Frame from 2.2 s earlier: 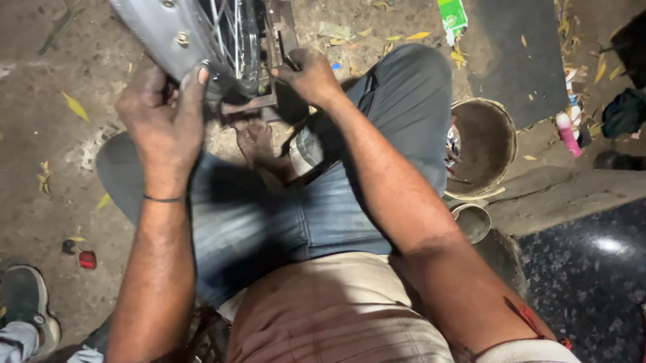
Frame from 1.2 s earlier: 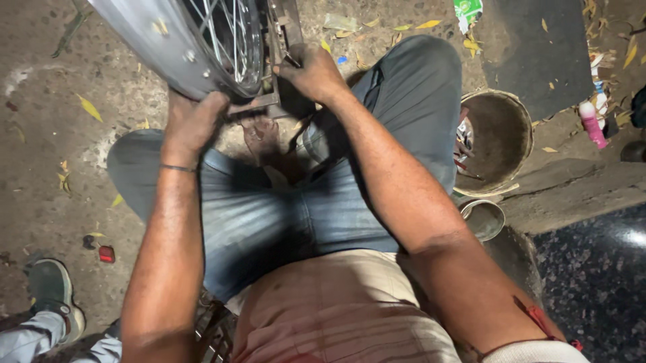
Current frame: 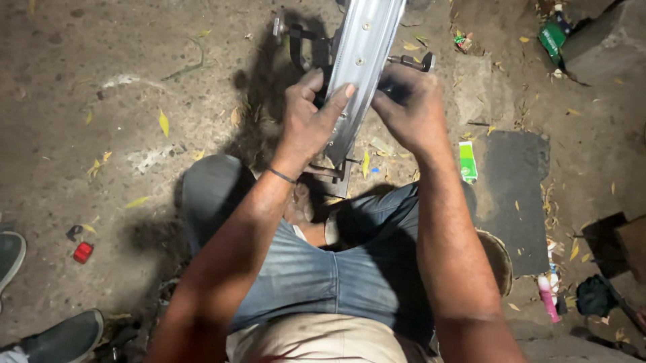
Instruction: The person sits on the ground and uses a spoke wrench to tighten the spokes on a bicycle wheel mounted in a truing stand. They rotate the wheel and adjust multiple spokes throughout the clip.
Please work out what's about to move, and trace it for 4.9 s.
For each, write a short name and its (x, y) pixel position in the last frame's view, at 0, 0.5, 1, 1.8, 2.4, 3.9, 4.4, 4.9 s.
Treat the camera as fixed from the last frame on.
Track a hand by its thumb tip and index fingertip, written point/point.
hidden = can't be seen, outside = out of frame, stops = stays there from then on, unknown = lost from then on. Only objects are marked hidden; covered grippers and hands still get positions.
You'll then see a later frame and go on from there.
silver spoked wheel rim: (361, 61) (366, 54) (365, 52) (359, 63) (366, 62) (372, 53) (369, 60) (367, 46)
small metal spoke wrench: (385, 90) (408, 42) hidden hidden (416, 65) hidden (395, 77) (393, 84)
left hand: (351, 90)/(350, 83) (354, 90)/(349, 81) (353, 82)/(342, 84) (359, 66)/(355, 63) (355, 100)/(347, 100) (363, 85)/(354, 91) (361, 88)/(355, 72) (354, 93)/(351, 81)
right hand: (374, 94)/(376, 88) (401, 53)/(408, 39) (369, 109)/(368, 104) (374, 81)/(383, 90) (404, 70)/(411, 72) (393, 43)/(394, 37) (401, 88)/(401, 92) (385, 89)/(390, 80)

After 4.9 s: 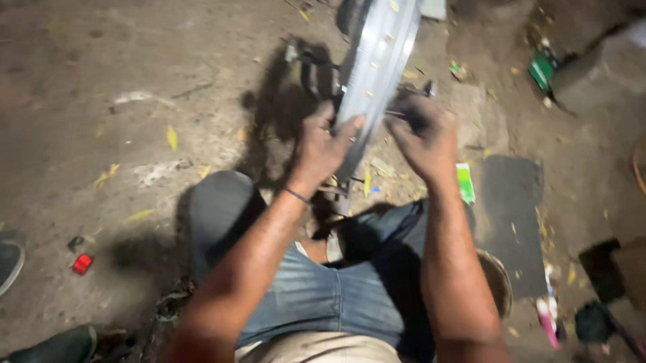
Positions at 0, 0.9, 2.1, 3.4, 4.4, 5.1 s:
small metal spoke wrench: (395, 114) hidden (387, 131) hidden hidden hidden
left hand: (358, 120)/(355, 109) (361, 120)/(358, 114) (361, 117)/(356, 113) (367, 111)/(361, 115) (354, 136)/(355, 124) (356, 130)/(356, 123)
right hand: (387, 119)/(392, 111) (372, 136)/(375, 126) (385, 127)/(385, 131) (386, 110)/(385, 112) (392, 122)/(402, 106) (390, 125)/(398, 109)

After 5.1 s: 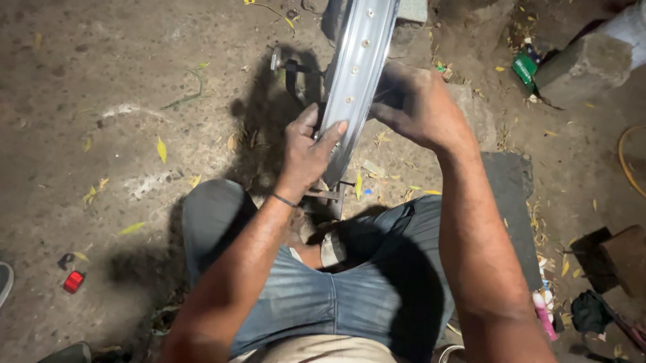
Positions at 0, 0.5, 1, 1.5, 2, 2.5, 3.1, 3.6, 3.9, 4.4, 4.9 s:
silver spoked wheel rim: (355, 75) (344, 106) (353, 84) (360, 71) (368, 60) (349, 89) (354, 74) (359, 67) (360, 67) (358, 61) (347, 91)
small metal spoke wrench: hidden hidden (374, 122) hidden hidden hidden (378, 93) (378, 104) (378, 110) (378, 119) (380, 104)
left hand: (344, 124)/(344, 116) (345, 115)/(340, 102) (345, 120)/(341, 121) (350, 107)/(340, 117) (354, 105)/(346, 109) (345, 115)/(343, 103) (342, 124)/(339, 109) (344, 120)/(340, 118) (344, 123)/(338, 123) (343, 117)/(338, 116) (341, 121)/(336, 108)
right hand: (379, 116)/(386, 99) (360, 124)/(364, 131) (365, 123)/(370, 126) (371, 128)/(360, 136) (379, 80)/(378, 89) (374, 110)/(373, 114) (379, 103)/(386, 84) (348, 146)/(340, 141) (356, 132)/(356, 122) (364, 117)/(377, 117) (385, 106)/(393, 112)

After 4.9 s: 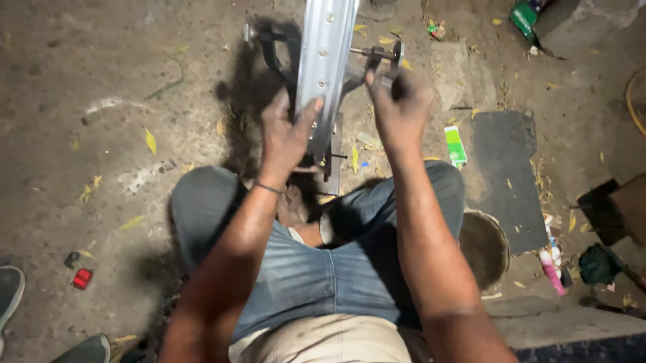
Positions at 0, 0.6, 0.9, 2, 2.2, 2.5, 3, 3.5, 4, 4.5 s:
silver spoked wheel rim: (324, 63) (333, 47) (333, 47) (337, 24) (332, 23) (345, 26) (336, 46) (334, 48) (322, 105) (317, 120)
small metal spoke wrench: (361, 75) hidden hidden hidden hidden hidden hidden (393, 136) (398, 146) (387, 149)
left hand: (320, 95)/(315, 83) (326, 100)/(319, 99) (324, 92)/(319, 96) (327, 81)/(322, 86) (325, 82)/(321, 88) (330, 84)/(319, 97) outside (301, 169)/(288, 151) (254, 149)/(254, 134) (256, 151)/(258, 141)
right hand: (367, 76)/(375, 81) (355, 40)/(349, 38) (347, 120)/(344, 128) (346, 112)/(344, 115) (362, 47)/(358, 63) (354, 88)/(356, 92) (389, 154)/(381, 174) (399, 151)/(387, 169) (399, 159)/(394, 153) (388, 161)/(384, 157)

